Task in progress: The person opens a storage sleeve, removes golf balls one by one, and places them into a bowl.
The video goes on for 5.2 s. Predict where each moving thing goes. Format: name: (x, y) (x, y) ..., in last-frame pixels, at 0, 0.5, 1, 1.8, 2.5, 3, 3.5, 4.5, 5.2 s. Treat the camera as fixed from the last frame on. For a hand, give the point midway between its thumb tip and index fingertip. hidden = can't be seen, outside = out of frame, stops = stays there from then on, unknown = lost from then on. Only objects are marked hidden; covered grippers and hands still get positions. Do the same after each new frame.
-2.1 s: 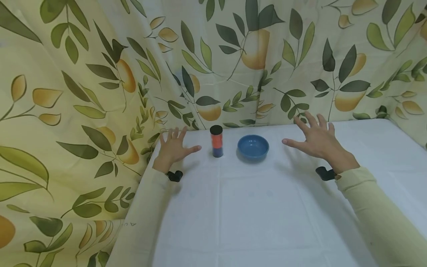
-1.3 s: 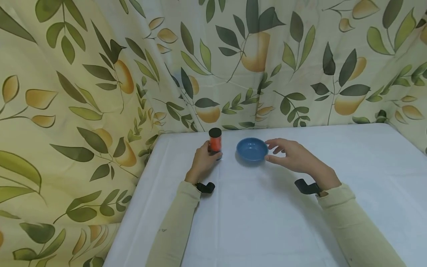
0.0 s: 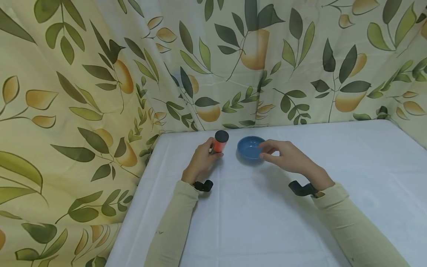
clear plastic storage sleeve: (218, 147) (226, 147) (233, 150) (240, 154) (239, 155) (235, 153) (231, 150) stops
black round cap: (222, 136) (234, 139) (245, 144) (255, 150) (255, 150) (257, 149) (253, 156) (247, 172) (248, 174)
orange golf ball: (220, 144) (228, 144) (237, 148) (246, 153) (245, 154) (242, 152) (237, 149) stops
orange golf ball: (218, 148) (224, 148) (231, 152) (236, 156) (234, 157) (231, 156) (227, 152) (223, 151) (222, 151)
dark blue golf ball: (215, 153) (219, 151) (224, 154) (227, 157) (226, 157) (222, 156) (219, 153) stops
left hand: (228, 150) (236, 149) (242, 155) (245, 159) (243, 160) (240, 159) (236, 156) (232, 154) (232, 154)
right hand: (267, 152) (264, 148) (261, 147) (261, 150) (261, 150) (263, 150) (259, 158) (254, 173) (257, 175)

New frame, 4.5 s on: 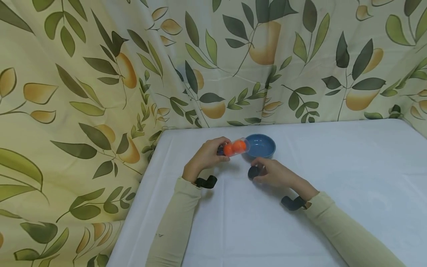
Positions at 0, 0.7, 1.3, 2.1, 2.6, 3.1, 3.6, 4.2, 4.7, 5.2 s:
clear plastic storage sleeve: (234, 148) (234, 149) (235, 151) (239, 154) (239, 155) (239, 155) (238, 156) (237, 156) (235, 156) (232, 156)
orange golf ball: (240, 146) (239, 148) (241, 150) (247, 154) (246, 155) (247, 157) (254, 160) (257, 157) (257, 154) (260, 147)
orange golf ball: (229, 150) (228, 150) (229, 152) (233, 154) (233, 154) (233, 154) (242, 157) (243, 156) (231, 157) (228, 157)
dark blue golf ball: (221, 150) (221, 151) (221, 153) (225, 153) (225, 153) (225, 153) (228, 154) (227, 155) (222, 156) (219, 157)
right hand: (261, 173) (263, 175) (261, 175) (261, 156) (262, 157) (262, 159) (260, 162) (262, 159) (261, 156) (266, 147)

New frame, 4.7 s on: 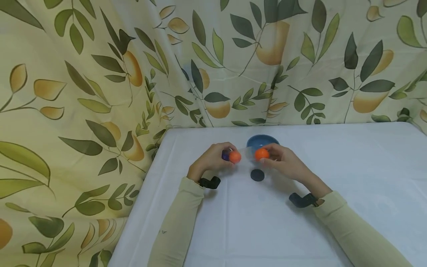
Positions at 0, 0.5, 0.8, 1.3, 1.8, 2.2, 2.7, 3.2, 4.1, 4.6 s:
clear plastic storage sleeve: (239, 156) (236, 156) (237, 156) (238, 157) (237, 157) (237, 157) (237, 157) (238, 159) (242, 163) (243, 165)
orange golf ball: (262, 155) (265, 148) (268, 138) (267, 142) (268, 145) (266, 150) (270, 151) stops
orange golf ball: (235, 157) (232, 157) (233, 158) (234, 159) (233, 158) (233, 158) (233, 158) (234, 160) (238, 163) (239, 165)
right hand: (266, 156) (271, 148) (274, 137) (275, 142) (276, 145) (278, 145) (281, 138) (274, 160) (268, 166) (268, 169)

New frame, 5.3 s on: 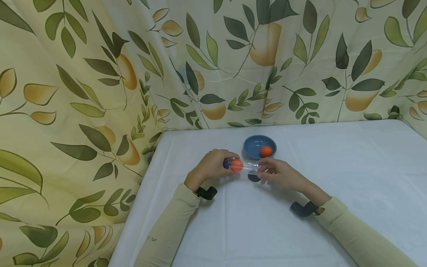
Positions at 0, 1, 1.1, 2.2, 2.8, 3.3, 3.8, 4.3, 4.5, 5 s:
clear plastic storage sleeve: (241, 166) (241, 166) (241, 166) (241, 166) (241, 165) (239, 162) (239, 159) stops
orange golf ball: (237, 165) (254, 169) (256, 169) (257, 168) (258, 167) (261, 165) (264, 160) (269, 155) (271, 153) (271, 151)
dark blue golf ball: (228, 163) (241, 166) (242, 166) (243, 166) (244, 165) (243, 162) (234, 159) (223, 160) stops
right hand: (265, 170) (264, 172) (264, 172) (265, 170) (265, 170) (268, 167) (273, 163) (276, 157) (278, 155) (278, 152)

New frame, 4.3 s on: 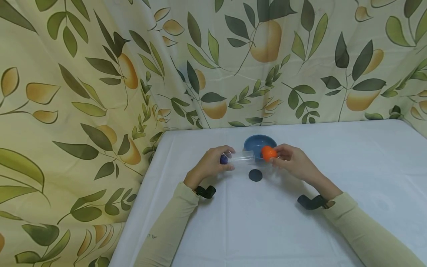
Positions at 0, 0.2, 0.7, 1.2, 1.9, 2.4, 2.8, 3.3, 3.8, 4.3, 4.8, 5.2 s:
orange golf ball: (270, 155) (272, 153) (273, 150) (270, 138) (261, 139) (260, 144) (260, 146) (255, 144) stops
right hand: (277, 157) (279, 155) (280, 151) (277, 139) (269, 140) (269, 145) (268, 147) (271, 146) (273, 143) (270, 145) (263, 163) (263, 164)

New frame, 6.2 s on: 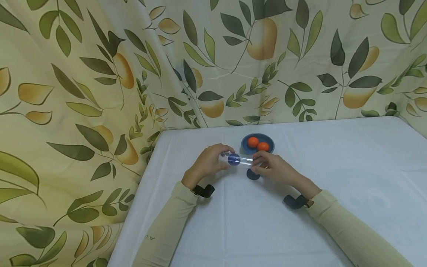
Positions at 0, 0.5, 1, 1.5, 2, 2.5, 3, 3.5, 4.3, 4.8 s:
dark blue golf ball: (234, 159) (248, 161) (250, 161) (250, 161) (251, 160) (251, 160) (251, 160) (248, 160) (257, 159) (259, 156)
right hand: (259, 165) (260, 164) (260, 164) (260, 163) (260, 163) (260, 162) (260, 162) (262, 162) (261, 161) (265, 158)

